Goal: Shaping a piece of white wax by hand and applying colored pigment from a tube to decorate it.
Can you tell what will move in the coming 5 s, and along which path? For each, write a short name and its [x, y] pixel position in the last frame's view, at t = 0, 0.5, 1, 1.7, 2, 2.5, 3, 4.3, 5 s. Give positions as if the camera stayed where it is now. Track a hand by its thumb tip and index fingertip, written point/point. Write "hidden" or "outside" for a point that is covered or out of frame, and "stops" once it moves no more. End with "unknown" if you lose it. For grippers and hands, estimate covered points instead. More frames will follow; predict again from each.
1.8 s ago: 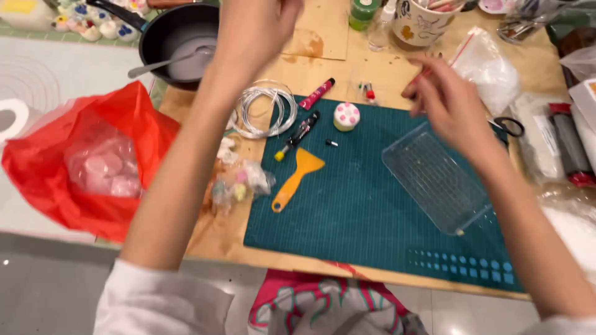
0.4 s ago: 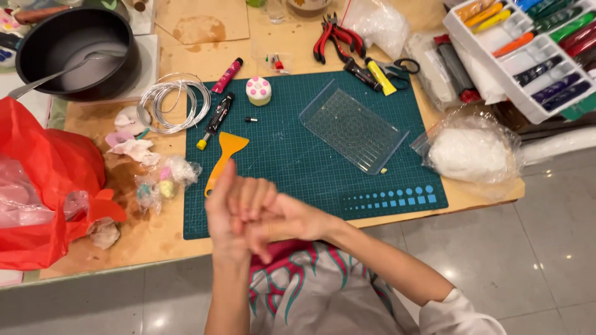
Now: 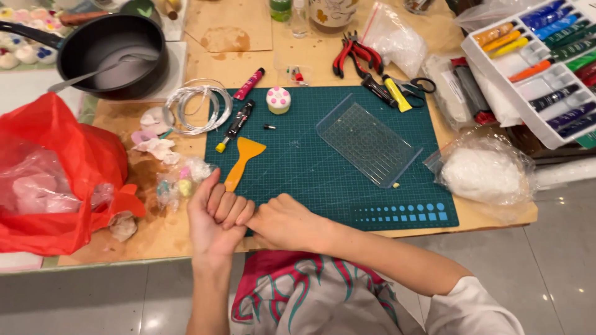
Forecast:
left hand: [216, 171]/[207, 211] [254, 117]/[254, 114] [330, 119]/[333, 117] [320, 114]/[323, 118] [319, 129]/[325, 128] [320, 103]/[327, 103] outside unknown
right hand: [243, 246]/[254, 226] [304, 187]/[299, 175] [348, 127]/[349, 119] [354, 120]/[349, 112] [339, 127]/[339, 123] [334, 109]/[333, 88] outside outside/[387, 3] [273, 196]/[253, 177]

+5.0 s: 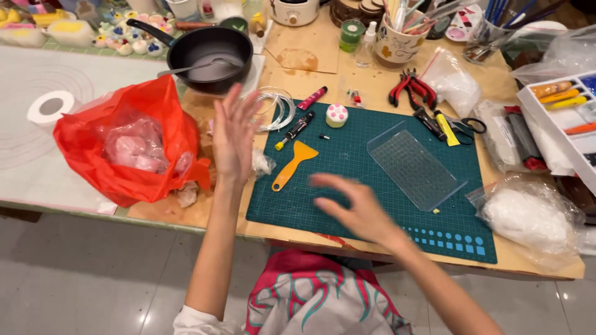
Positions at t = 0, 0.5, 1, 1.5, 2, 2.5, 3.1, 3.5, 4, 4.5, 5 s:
plastic wrap bundle of colored wax lumps: [261, 164] [261, 164] [261, 164] [261, 164] [261, 164] [259, 159] [268, 168] [272, 166] [283, 162] [294, 165] [296, 167]
left hand: [232, 109]/[240, 88] [318, 134]/[311, 112] [253, 105]/[283, 101] [234, 131]/[251, 151] [201, 154]/[186, 125] [257, 173]/[253, 153] [266, 166]/[261, 160] [263, 169]/[261, 153] [281, 152]/[280, 144] [301, 155]/[297, 142] [292, 175]/[293, 165]
right hand: [329, 199]/[312, 183] [400, 185]/[414, 152] [407, 134]/[390, 126] [417, 135]/[377, 138] [420, 131]/[362, 121] [331, 148]/[298, 142] [275, 178]/[275, 157] [301, 159]/[293, 155] [299, 160]/[299, 136] [309, 157]/[314, 143] [309, 164]/[308, 152]

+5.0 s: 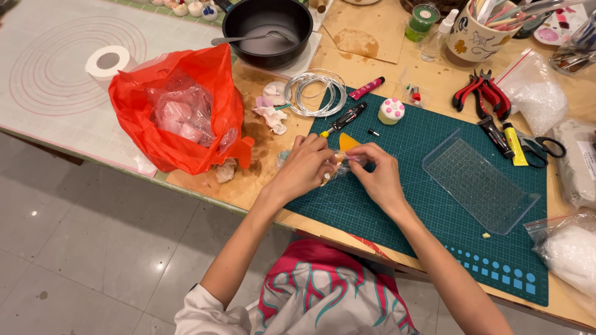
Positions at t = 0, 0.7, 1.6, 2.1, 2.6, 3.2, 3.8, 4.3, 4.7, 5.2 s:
plastic wrap bundle of colored wax lumps: [335, 162] [323, 167] [324, 164] [325, 167] [329, 169] [329, 169] [333, 167] [327, 160] [315, 162] [316, 166]
left hand: [330, 171]/[333, 161] [308, 161]/[311, 140] [324, 168]/[322, 154] [328, 174]/[329, 152] [325, 175]/[330, 153] [325, 170]/[327, 154] [344, 188]/[339, 167] [327, 144]/[325, 141] [294, 150]/[297, 150] [321, 199]/[309, 170]
right hand: [349, 161]/[351, 147] [329, 177]/[340, 172] [330, 173]/[337, 166] [335, 161]/[338, 163] [326, 168]/[336, 166] [351, 164]/[349, 168] [364, 152]/[353, 141] [358, 149]/[351, 155] [343, 167]/[327, 152] [334, 167]/[329, 153]

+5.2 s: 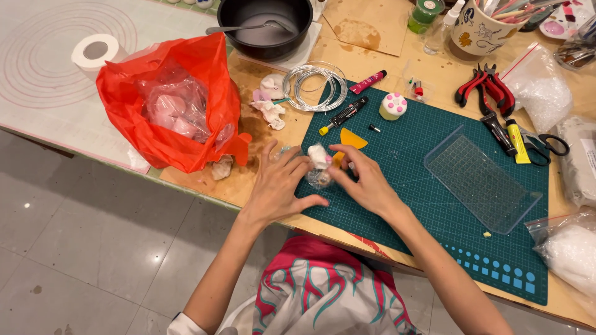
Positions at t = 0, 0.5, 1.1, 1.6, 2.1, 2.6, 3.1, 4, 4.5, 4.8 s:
plastic wrap bundle of colored wax lumps: [318, 164] [319, 167] [325, 163] [331, 168] [322, 170] [320, 177] [312, 184] [285, 140] [274, 143] [274, 143]
small white wax piece: hidden hidden hidden hidden [342, 171] [346, 178] [352, 168] [363, 152] [460, 142] [498, 134]
left hand: [322, 197]/[311, 167] [311, 173]/[314, 167] [324, 163]/[323, 143] [335, 186]/[330, 162] [319, 154]/[315, 150] [311, 164]/[307, 156] [298, 191]/[308, 179] [297, 165]/[300, 145] [465, 153]/[478, 130] [511, 154]/[503, 133]
right hand: [336, 165]/[330, 150] [329, 167]/[330, 156] [338, 157]/[333, 155] [339, 158]/[335, 153] [339, 164]/[333, 165] [326, 180]/[323, 152] [324, 188]/[317, 174] [349, 163]/[350, 147] [471, 138]/[442, 139] [525, 136]/[478, 130]

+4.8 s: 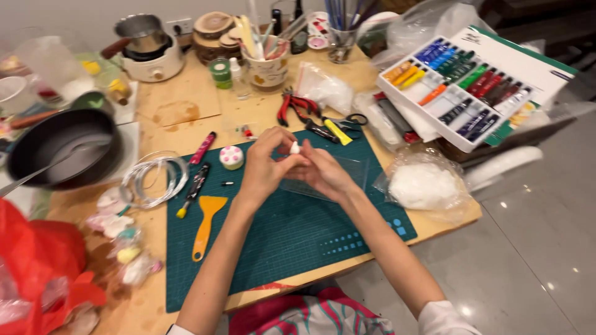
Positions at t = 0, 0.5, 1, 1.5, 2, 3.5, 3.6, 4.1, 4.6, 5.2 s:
small white wax piece: [295, 148] [299, 148] [262, 138] [239, 141] [248, 147] [270, 153] [269, 154] [256, 149] [273, 163] [278, 160]
left hand: [307, 159]/[293, 149] [300, 157]/[303, 133] [270, 142]/[262, 133] [227, 143]/[249, 139] [226, 140]/[256, 153] [266, 157]/[265, 136] [271, 159]/[269, 143] [257, 150]/[261, 142] [281, 168]/[267, 162] [273, 164]/[257, 137]
right hand: [314, 139]/[287, 150] [302, 148]/[287, 148] [328, 130]/[286, 139] [308, 129]/[298, 139] [293, 144]/[298, 152] [289, 151]/[279, 147] [284, 153]/[275, 148] [294, 149]/[280, 153] [292, 149]/[267, 163] [284, 156]/[273, 161]

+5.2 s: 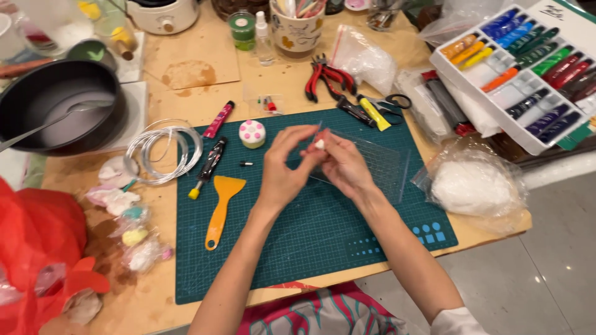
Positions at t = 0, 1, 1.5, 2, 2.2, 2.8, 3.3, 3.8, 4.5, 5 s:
small white wax piece: [319, 144] [298, 127] [319, 135] [301, 131] [292, 127] [313, 143] [323, 141] [309, 148] [328, 143] [326, 143]
left hand: [317, 150]/[300, 117] [294, 131]/[293, 122] [316, 147]/[314, 140] [313, 140]/[303, 130] [303, 135]/[299, 117] [300, 133]/[315, 148] [313, 142]/[332, 152] [301, 142]/[319, 156] [323, 151]/[314, 121] [325, 148]/[318, 142]
right hand: [324, 139]/[310, 143] [348, 118]/[305, 128] [331, 134]/[308, 140] [340, 131]/[324, 129] [343, 125]/[336, 139] [320, 146]/[309, 119] [345, 131]/[319, 128] [315, 149]/[298, 134] [343, 132]/[321, 146] [346, 130]/[304, 144]

